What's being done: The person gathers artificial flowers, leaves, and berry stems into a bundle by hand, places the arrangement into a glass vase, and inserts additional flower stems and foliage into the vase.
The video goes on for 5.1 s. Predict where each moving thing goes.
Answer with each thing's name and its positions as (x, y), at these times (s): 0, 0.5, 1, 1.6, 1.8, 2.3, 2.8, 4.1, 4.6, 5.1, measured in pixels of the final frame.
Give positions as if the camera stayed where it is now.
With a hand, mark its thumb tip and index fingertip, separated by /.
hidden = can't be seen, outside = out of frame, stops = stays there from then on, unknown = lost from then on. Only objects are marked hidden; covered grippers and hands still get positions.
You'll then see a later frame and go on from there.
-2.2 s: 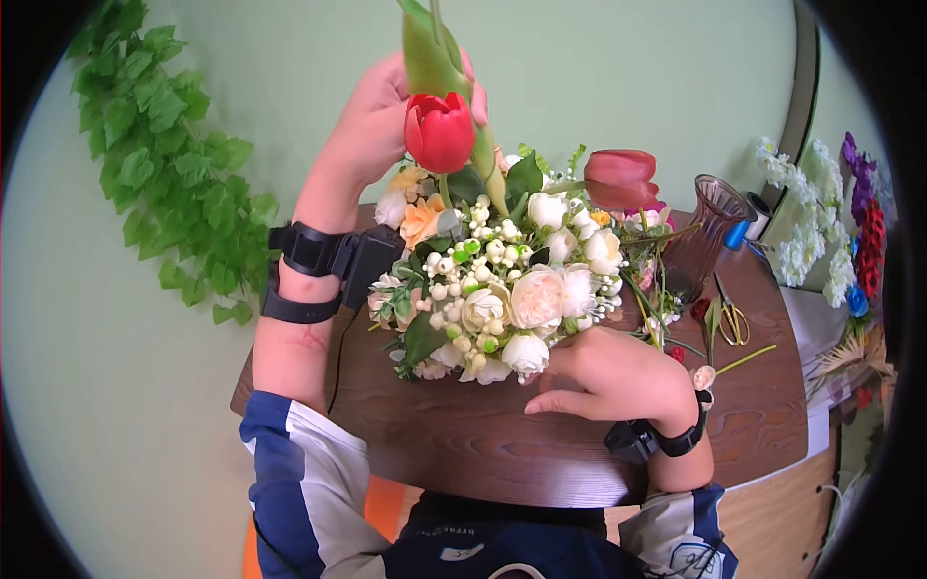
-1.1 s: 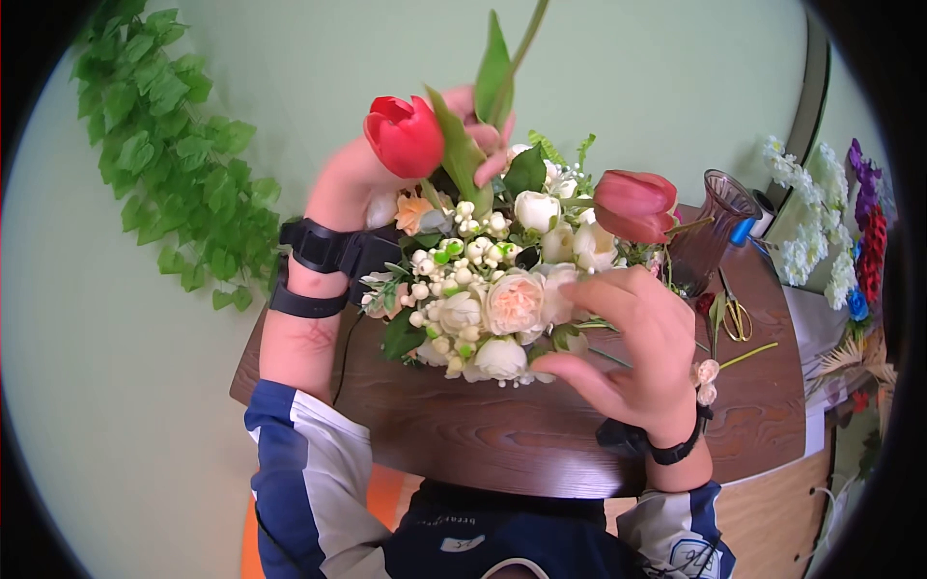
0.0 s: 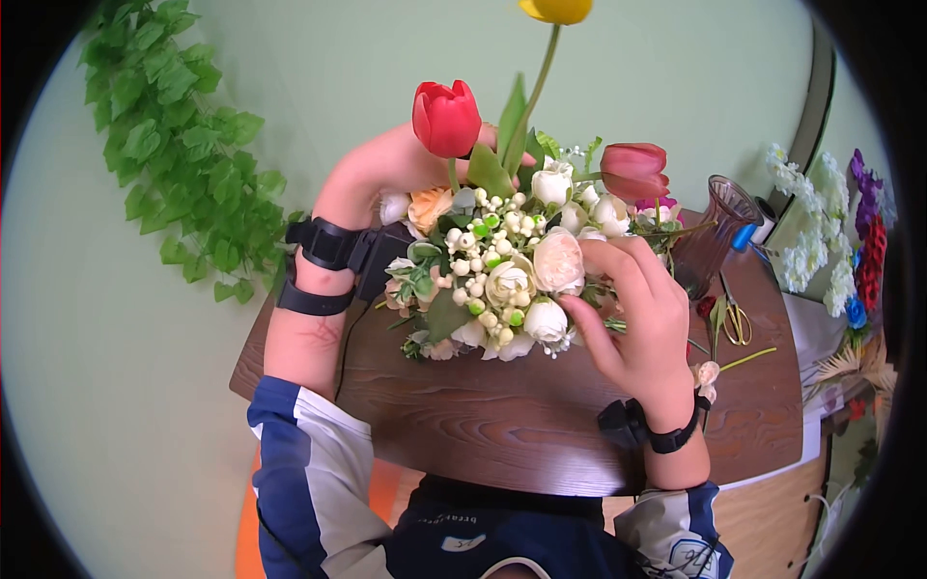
mixed flower bouquet in glass vase: (500, 258) (511, 259) (512, 254) (512, 255) (514, 252) (514, 252) (512, 245) (493, 249) (474, 248) (475, 255)
yellow tulip: (550, 46) (596, 41) (596, 41) (596, 41) (596, 41) (609, 44) (588, 38) (550, 47) (527, 46) (526, 46)
left hand: (494, 186)/(517, 158) (444, 136)/(462, 119) (352, 185)/(398, 168) (446, 274)/(473, 246) (455, 315)/(470, 281) (516, 341)/(513, 306) (534, 347)/(512, 288) (467, 342)/(470, 331) (472, 345)/(473, 315) (470, 340)/(470, 311)
right hand: (568, 300)/(584, 254) (589, 295)/(611, 250) (766, 241)/(774, 230) (678, 309)/(674, 296) (605, 339)/(621, 317) (563, 311)/(560, 268) (564, 315)/(553, 278) (539, 343)/(530, 290) (599, 331)/(605, 307) (639, 266)/(642, 256)

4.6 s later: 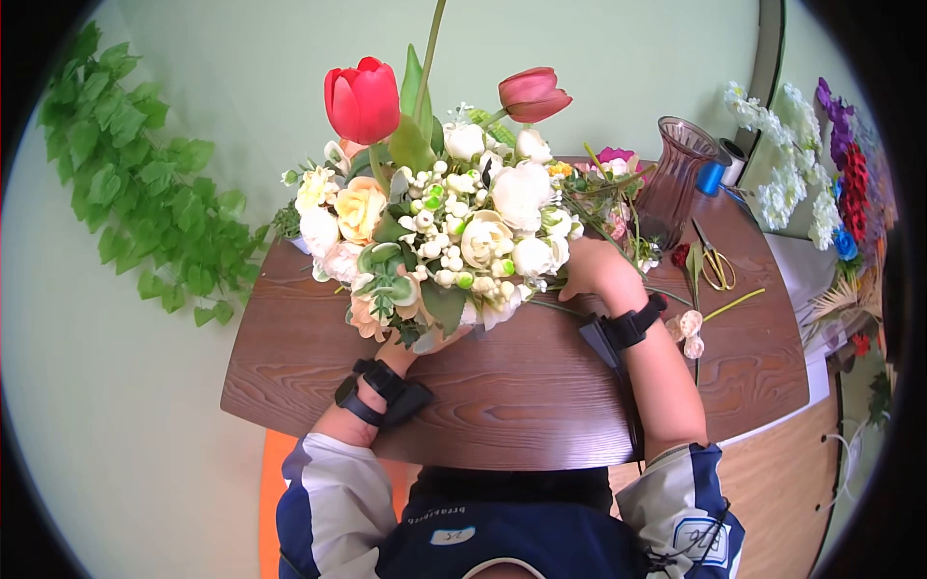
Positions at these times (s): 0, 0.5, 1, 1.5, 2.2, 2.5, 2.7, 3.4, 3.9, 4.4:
yellow tulip: (437, 22) (435, 22) (424, 24) (424, 33) (429, 30) (432, 17) (428, 11) (433, 9) outside outside
long green flower stem: hidden (589, 216) (640, 135) (618, 157) (499, 352) stops
dusty pink rose sprig: hidden hidden hidden hidden (614, 216) (598, 203) (597, 201) (568, 170) (610, 158) (584, 150)
green fern bunch: (490, 127) (490, 127) (490, 127) (490, 127) (490, 127) (490, 127) (528, 141) (526, 92) (617, 77) (516, 20)
left hand: (443, 329)/(440, 299) (439, 324)/(436, 296) (434, 313)/(438, 280) (423, 310)/(432, 284) (415, 302)/(431, 286) (402, 297)/(427, 284) (416, 313)/(430, 283) (451, 329)/(455, 296) stops
right hand: (566, 296)/(570, 270) (591, 221)/(593, 210) (643, 156)/(646, 137) (660, 149)/(653, 140) (551, 247)/(549, 239) (596, 229)/(595, 219) (601, 231)/(599, 218) (589, 181)/(602, 160) (621, 169)/(617, 158) (594, 164)/(610, 125)

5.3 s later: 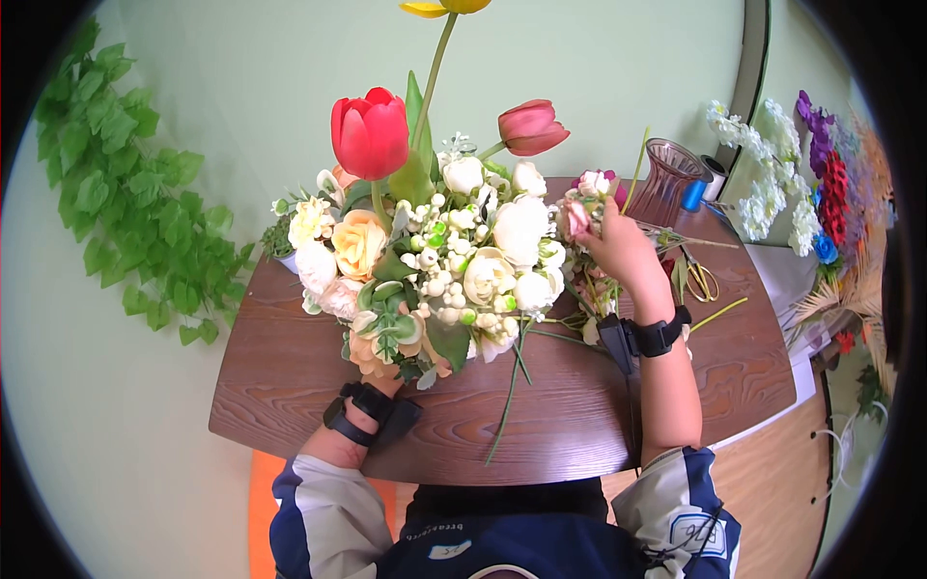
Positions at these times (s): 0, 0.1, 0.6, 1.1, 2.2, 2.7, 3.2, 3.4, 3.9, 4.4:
yellow tulip: (452, 20) (452, 19) (467, 19) (472, 18) (467, 28) (481, 26) (486, 24) (481, 23) (479, 18) (488, 19)
large magenta peony: (614, 190) (614, 190) (614, 190) (614, 190) (579, 192) (570, 176) (672, 33) (638, 114) (557, 233) (565, 175)
dusty pink rose sprig: (578, 217) (574, 208) (572, 225) (592, 229) hidden hidden (620, 266) stops
right hand: (582, 230)/(613, 193) (576, 236)/(600, 189) (546, 244)/(541, 231) (558, 263)/(573, 259) (569, 190)/(597, 168) (579, 141)/(581, 142) (740, 24)/(724, 20) (700, 76)/(690, 75) (579, 276)/(592, 252) (608, 251)/(617, 257)

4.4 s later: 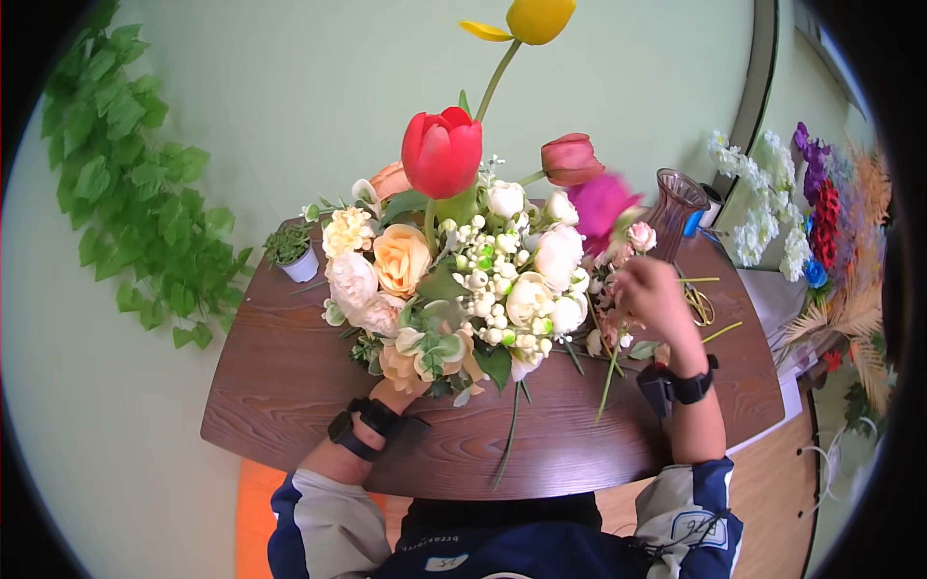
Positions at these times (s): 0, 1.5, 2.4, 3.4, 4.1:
yellow tulip: (517, 43) (541, 44) stops
large magenta peony: (603, 210) (734, 32) (628, 8) (643, 136) (595, 182)
left hand: (469, 358)/(476, 334) (452, 367)/(460, 345) (449, 374)/(454, 345) (445, 377)/(445, 341) (456, 368)/(454, 327)
right hand: (617, 276)/(624, 283) (623, 50)/(594, 72) (564, 41)/(551, 14) (547, 182)/(537, 170) (602, 236)/(591, 206)

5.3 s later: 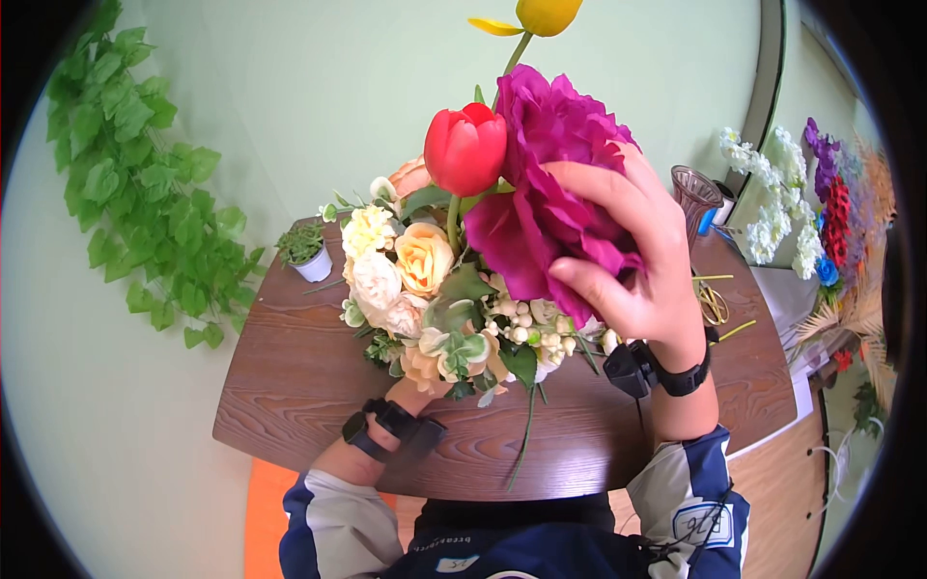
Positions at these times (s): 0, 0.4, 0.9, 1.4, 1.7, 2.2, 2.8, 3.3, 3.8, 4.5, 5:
mixed flower bouquet in glass vase: (466, 289) (466, 290) (467, 292) (465, 292) (464, 286) (472, 288) (351, 229) (301, 174) (358, 161) (353, 182) (353, 198)
yellow tulip: (527, 36) (530, 35) (527, 35) (515, 35) (507, 37) (511, 38) outside (273, 32) (376, 47) (352, 48) (357, 48)
large magenta peony: (553, 188) (547, 210) (560, 208) (552, 209) (545, 206) (547, 205) (358, 95) (315, 94) (393, 105) (378, 117) (381, 127)
left hand: (479, 366)/(476, 321) (476, 367)/(474, 324) (480, 367)/(479, 325) (479, 364)/(478, 324) (474, 372)/(475, 333) (476, 385)/(478, 347) (408, 323)/(365, 265) (341, 232)/(320, 208) (381, 219)/(348, 189) (380, 243)/(366, 227) (383, 259)/(369, 245)
right hand: (559, 265)/(559, 173) (542, 241)/(539, 185) (590, 277)/(622, 165) (719, 252)/(713, 264) (640, 269)/(652, 285) (588, 357)/(593, 322) (576, 360)/(586, 333) (567, 348)/(579, 322) (567, 328)/(568, 298) (562, 329)/(563, 298) (554, 339)/(552, 305)

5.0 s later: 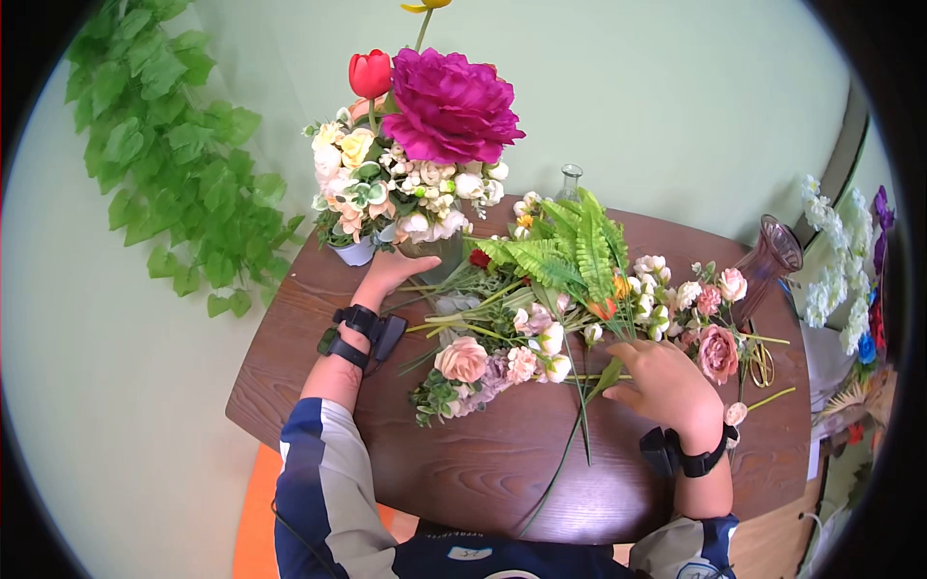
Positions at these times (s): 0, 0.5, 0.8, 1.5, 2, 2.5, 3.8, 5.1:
left hand: (435, 258)/(421, 238) (436, 267)/(422, 239) (435, 273)/(418, 254) (323, 268)/(328, 265) (395, 40)/(410, 41) (428, 1)/(444, 11) (421, 25)/outside outside
right hand: (612, 392)/(617, 353) (616, 339)/(635, 322) (623, 337)/(641, 322) (625, 339)/(637, 318) unknown

